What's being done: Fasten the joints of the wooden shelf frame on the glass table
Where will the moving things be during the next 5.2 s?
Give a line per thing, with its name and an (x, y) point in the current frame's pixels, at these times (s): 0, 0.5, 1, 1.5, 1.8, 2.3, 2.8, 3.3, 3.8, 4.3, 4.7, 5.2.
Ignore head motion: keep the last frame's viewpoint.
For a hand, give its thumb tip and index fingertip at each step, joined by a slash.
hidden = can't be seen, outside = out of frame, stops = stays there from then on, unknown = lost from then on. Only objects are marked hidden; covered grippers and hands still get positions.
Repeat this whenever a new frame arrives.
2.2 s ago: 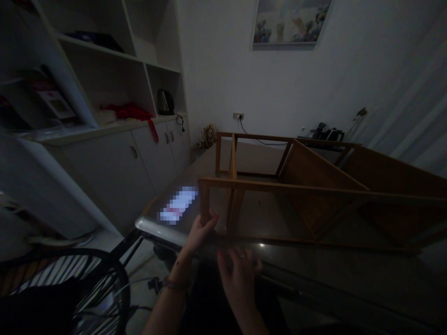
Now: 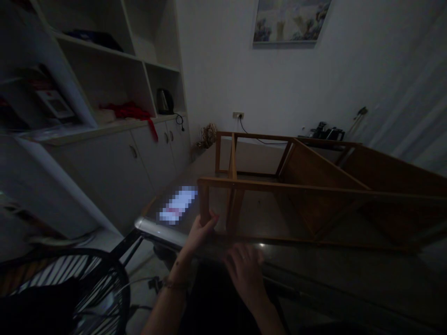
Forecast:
right hand: (227, 254)/(227, 255) (230, 255)/(227, 259) (229, 255)/(228, 257) (229, 255)/(222, 252) (228, 257)/(220, 253) (224, 257)/(224, 260) (223, 260)/(219, 256) (225, 261)/(223, 258) (227, 261)/(220, 254) (225, 260)/(223, 258) (218, 257)/(224, 259) (216, 256)/(219, 256)

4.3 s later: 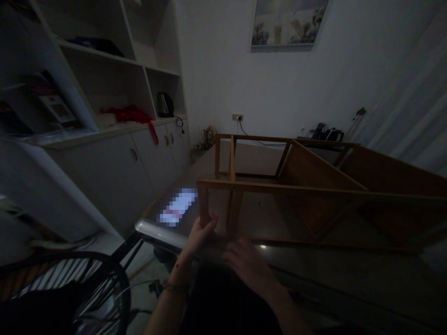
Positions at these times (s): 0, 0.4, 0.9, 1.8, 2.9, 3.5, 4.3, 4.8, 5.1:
right hand: (225, 262)/(223, 260) (218, 259)/(224, 261) (216, 258)/(220, 259) (219, 258)/(221, 263) (222, 258)/(224, 261) (221, 255)/(223, 260) (222, 254)/(223, 261) (226, 256)/(220, 250) (229, 258)/(221, 252)

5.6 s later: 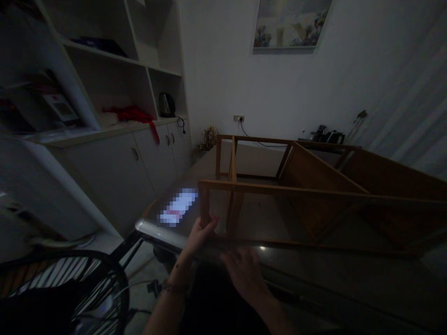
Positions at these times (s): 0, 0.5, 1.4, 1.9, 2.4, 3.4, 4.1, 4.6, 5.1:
right hand: (231, 261)/(221, 258) (225, 260)/(223, 258) (214, 261)/(224, 261) (217, 256)/(222, 260) (220, 258)/(223, 261) stops

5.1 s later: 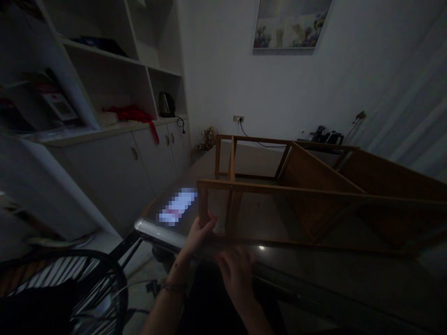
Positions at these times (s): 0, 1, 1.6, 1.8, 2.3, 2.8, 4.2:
left hand: (216, 218)/(211, 222) (216, 218)/(211, 222) (216, 219)/(211, 223) (216, 219)/(211, 223) (215, 218)/(209, 219) (233, 235)/(224, 222) (233, 230)/(226, 214)
right hand: (220, 254)/(216, 258) (221, 254)/(218, 263) (221, 255)/(218, 257) (220, 255)/(221, 248) (220, 256)/(215, 260) (225, 260)/(218, 256) (223, 259)/(227, 244)

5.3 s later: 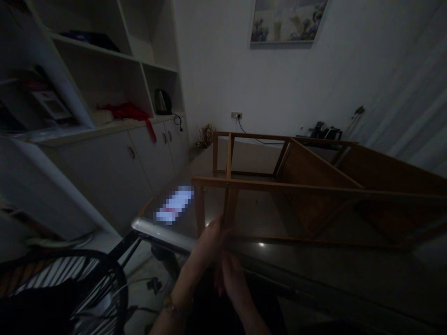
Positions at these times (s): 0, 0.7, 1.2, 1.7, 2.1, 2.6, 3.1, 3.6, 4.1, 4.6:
right hand: (223, 247)/(214, 264) (220, 245)/(215, 263) (221, 241)/(215, 262) (219, 239)/(218, 261) (214, 241)/(213, 242) (220, 241)/(215, 259) (221, 242)/(218, 262) (217, 243)/(214, 265) stops

